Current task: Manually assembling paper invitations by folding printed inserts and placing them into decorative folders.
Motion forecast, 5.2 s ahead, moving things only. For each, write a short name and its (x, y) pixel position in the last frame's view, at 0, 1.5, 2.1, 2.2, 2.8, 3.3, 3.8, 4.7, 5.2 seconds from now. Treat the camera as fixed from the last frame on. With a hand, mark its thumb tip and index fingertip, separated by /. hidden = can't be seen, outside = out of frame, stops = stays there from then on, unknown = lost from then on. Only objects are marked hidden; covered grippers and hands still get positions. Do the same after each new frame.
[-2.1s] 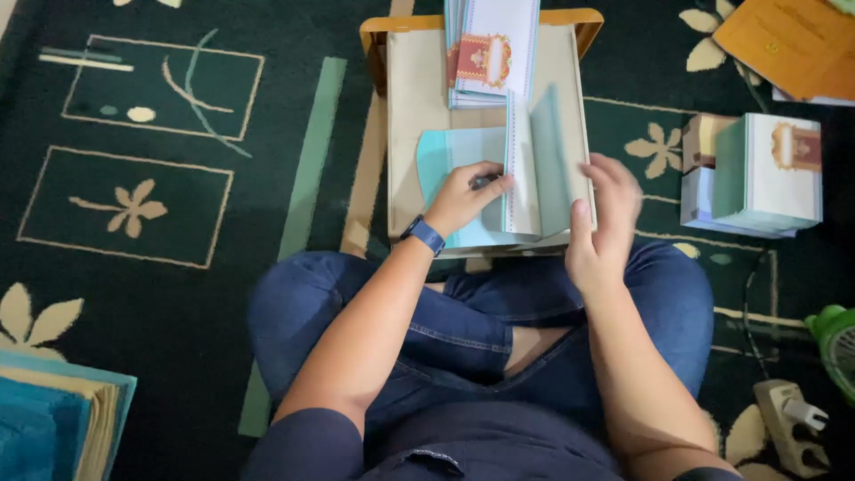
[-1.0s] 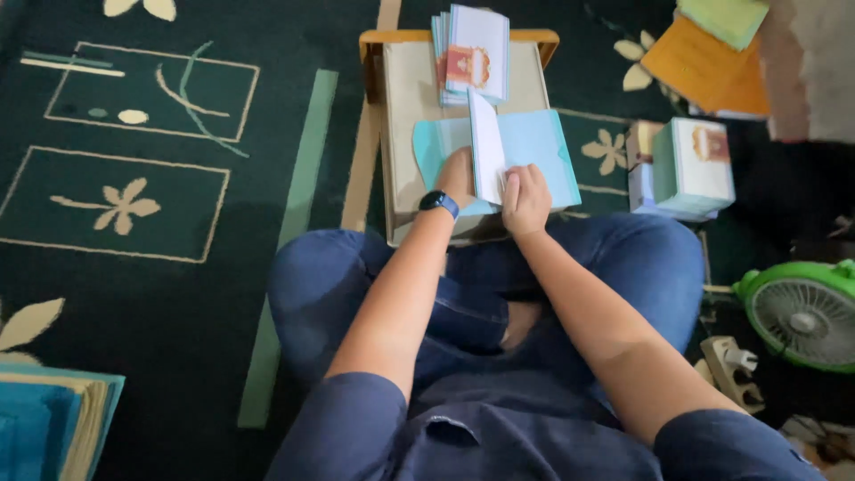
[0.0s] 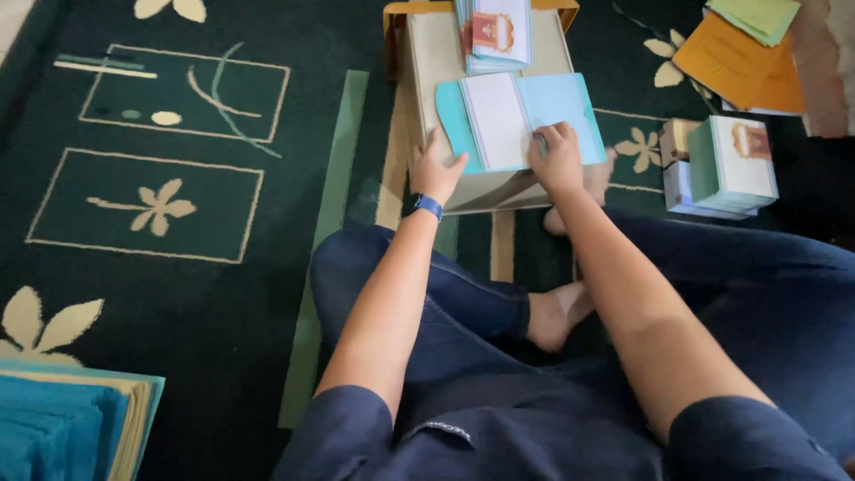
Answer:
stack of folded invitations: (496, 29) (496, 29) (496, 29) (496, 29) (496, 29) (496, 29) (496, 29) (496, 29) (514, 80)
teal and white invitation: (497, 122) (534, 177) (555, 178) (544, 178) (549, 184) (571, 204) (564, 217) (580, 168) (515, 81)
beige plastic drawer with orange front: (486, 102) (514, 145) stops
left hand: (468, 153)/(438, 127) (517, 195)/(500, 191) (524, 189)/(518, 189) (505, 186)/(503, 185) (574, 220)/(613, 194) (512, 173)/(517, 169) (522, 180)/(506, 170) (552, 160)/(541, 168) (503, 83)/(477, 57)
right hand: (534, 144)/(537, 135) (544, 217)/(551, 197) (575, 219)/(610, 185) (586, 216)/(629, 179) (580, 238)/(581, 230) (603, 216)/(644, 194) (644, 218)/(617, 230) (563, 178)/(578, 173) (524, 81)/(543, 78)

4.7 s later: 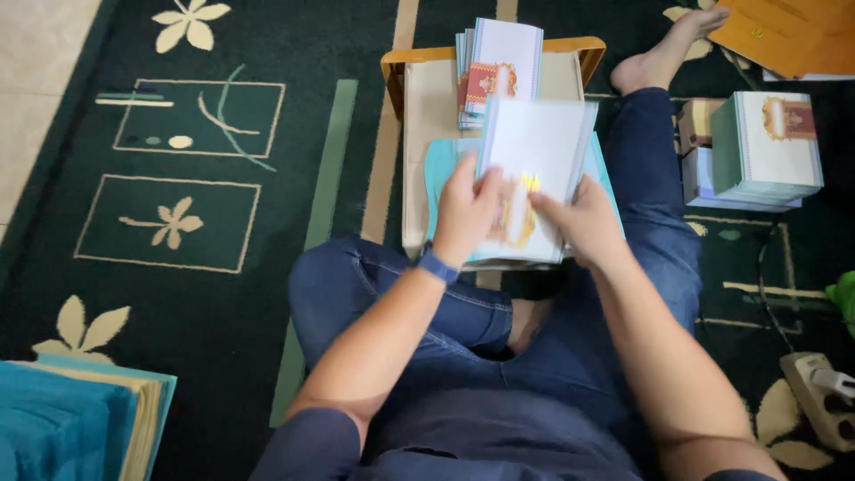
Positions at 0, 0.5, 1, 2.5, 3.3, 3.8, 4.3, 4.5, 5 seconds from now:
stack of folded invitations: (500, 64) (495, 79) (531, 60) (480, 68) stops
teal and white invitation: (532, 180) (494, 80) (524, 66) (481, 64) (481, 64) (481, 64) (481, 64) (481, 64) hidden
teal and white invitation: (444, 180) (444, 180) (444, 180) (538, 193) (516, 190) (536, 173) (538, 166) (532, 169) (488, 51)
left hand: (500, 173)/(491, 182) (483, 83)/(454, 58) (500, 87)/(476, 42) (529, 203)/(534, 182) (485, 189)/(437, 155) (476, 152)/(487, 149) (554, 214)/(508, 152) (523, 183)/(537, 187) (475, 59)/(458, 30)
right hand: (520, 190)/(543, 183) (505, 79)/(530, 72) (546, 77)/(550, 45) (593, 201)/(611, 182) (540, 228)/(553, 199) (573, 206)/(594, 196) (555, 222)/(563, 181) (558, 223)/(558, 177) (499, 63)/(528, 22)

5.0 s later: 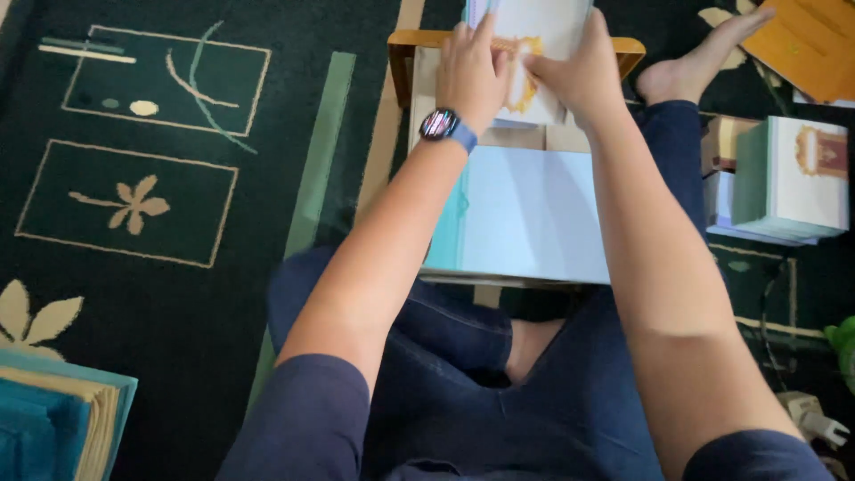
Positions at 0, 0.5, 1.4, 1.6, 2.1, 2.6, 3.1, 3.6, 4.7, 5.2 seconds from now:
teal and white invitation: (526, 56) (504, 61) stops
teal and white invitation: (521, 214) (521, 214) (574, 224) (591, 228) (570, 246) (586, 275) (598, 276) (589, 263) (585, 289) (623, 266)
left hand: (503, 57)/(487, 20) (497, 81)/(480, 48) (581, 217)/(559, 228) (577, 216)/(562, 225) (519, 244)/(531, 217) (523, 220)/(520, 198) (574, 251)/(558, 241) (538, 235)/(539, 202) (557, 242)/(529, 233) (535, 235)/(540, 232)
right hand: (531, 65)/(570, 20) (567, 97)/(593, 71) (574, 250)/(577, 223) (598, 248)/(595, 219) (592, 246)/(557, 221) (570, 275)/(563, 262) (586, 248)/(575, 226) (601, 254)/(614, 240) (591, 255)/(600, 234) (627, 253)/(688, 234)

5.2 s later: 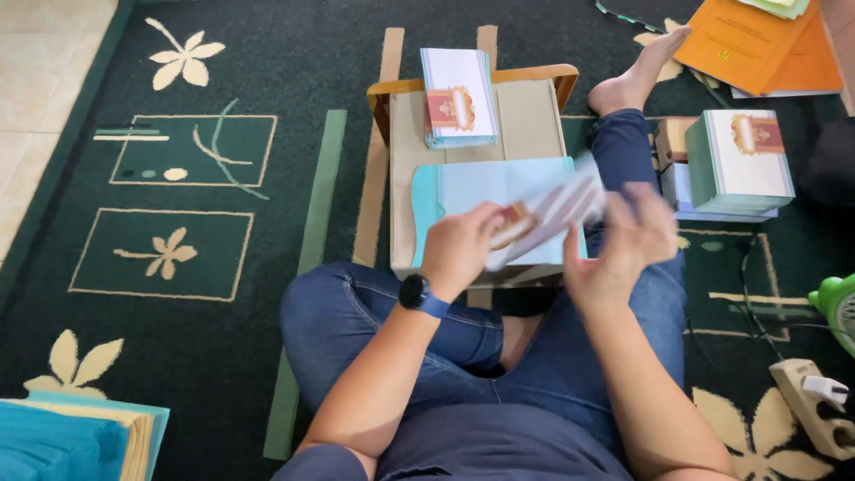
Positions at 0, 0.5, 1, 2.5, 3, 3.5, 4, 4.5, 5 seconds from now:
teal and white invitation: (541, 214) (513, 122) (453, 92) stops
teal and white invitation: (481, 191) (481, 191) (481, 191) (522, 202) (528, 220) (550, 228) (535, 230) (537, 217) (515, 217)
left hand: (493, 218)/(499, 216) (477, 157)/(464, 155) (455, 124)/(446, 98) (519, 219)/(515, 199) (501, 242)/(505, 228) (507, 238)/(507, 227) (502, 236)/(504, 225) (492, 216)/(499, 204) (513, 226)/(510, 232)
right hand: (565, 219)/(604, 193) (517, 154)/(550, 113) (468, 118)/(490, 89) (532, 244)/(548, 203) (562, 219)/(534, 218) (619, 241)/(547, 213) (596, 242)/(526, 213) (542, 221)/(530, 227) (550, 225)/(555, 194)

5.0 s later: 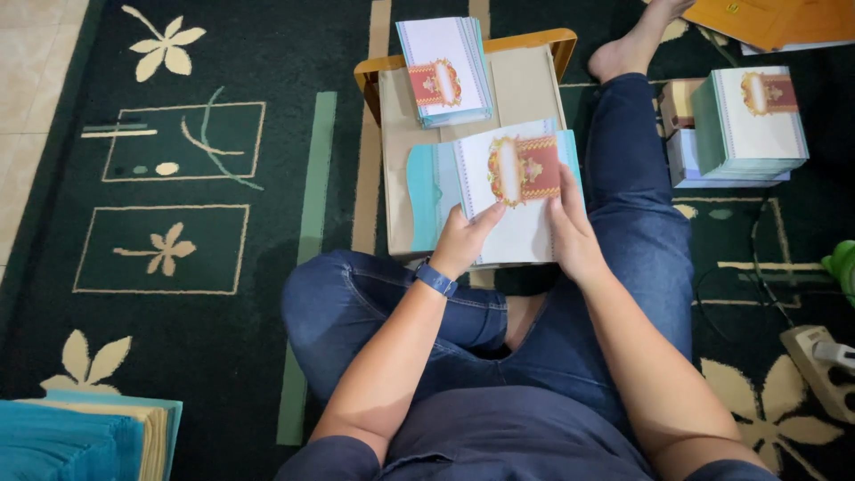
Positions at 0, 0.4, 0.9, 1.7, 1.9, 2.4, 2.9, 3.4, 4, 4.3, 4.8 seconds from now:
stack of folded invitations: (445, 72) (445, 72) (445, 72) (456, 71) (468, 59) (488, 133) (488, 140) (465, 36) (460, 67) stops
teal and white invitation: (510, 191) (520, 227) (481, 80) (459, 70) (468, 60) (490, 146) (488, 147) (466, 36) (454, 65) stops
teal and white invitation: (434, 187) (434, 187) (434, 187) (434, 187) (434, 187) (434, 187) (434, 187) (434, 187) (434, 187) (452, 169) (426, 153)
left hand: (509, 200)/(507, 207) (508, 213)/(515, 188) (452, 122)/(438, 97) (445, 78)/(414, 66) (447, 67)/(446, 58) (463, 149)/(432, 114) (457, 155)/(436, 135) (454, 168)/(436, 148) (473, 182)/(472, 161) (515, 193)/(512, 193) (505, 174)/(508, 181)
right hand: (549, 198)/(553, 165) (554, 221)/(546, 219) (504, 131)/(536, 78) (477, 68)/(497, 60) (484, 57)/(498, 45) (510, 163)/(514, 122) (507, 157)/(513, 121) (485, 57)/(484, 46) (532, 131)/(551, 108) (571, 192)/(578, 179) (498, 226)/(501, 174)

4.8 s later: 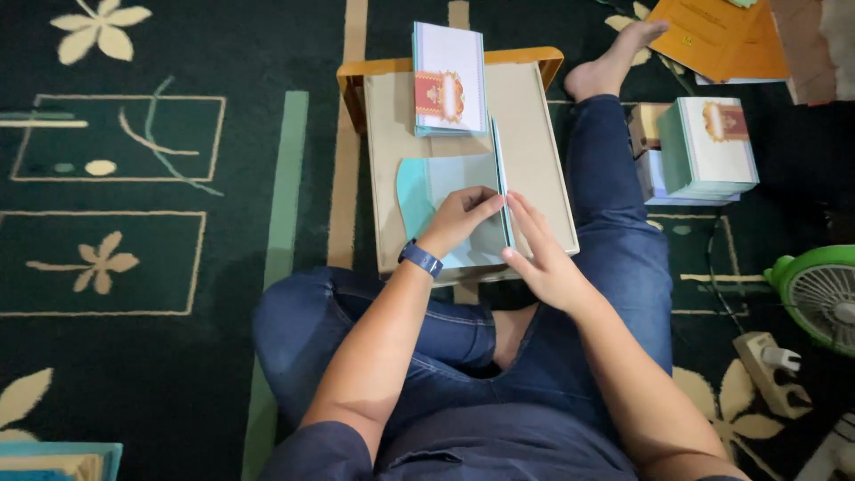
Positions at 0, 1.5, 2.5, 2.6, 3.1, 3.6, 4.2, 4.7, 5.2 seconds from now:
teal and white invitation: (492, 198) (498, 230) (489, 62) (462, 47) (429, 73) (444, 71) stops
teal and white invitation: hidden (446, 203) (446, 203) (446, 203) (446, 203) (446, 203) (499, 191) (543, 217) (493, 221)
left hand: (508, 197)/(506, 203) (474, 187)/(486, 177) (424, 168)/(412, 144) (402, 161)/(407, 151) (443, 195)/(444, 190) (492, 226)/(483, 203) (505, 202)/(503, 200) (503, 236)/(510, 208) (497, 211)/(485, 192)
right hand: (505, 252)/(509, 199) (524, 217)/(525, 210) (482, 102)/(505, 80) (462, 74)/(485, 53) (406, 100)/(414, 77) (557, 197)/(573, 176) (537, 219)/(521, 201) (598, 207)/(537, 196) (531, 220)/(527, 221)

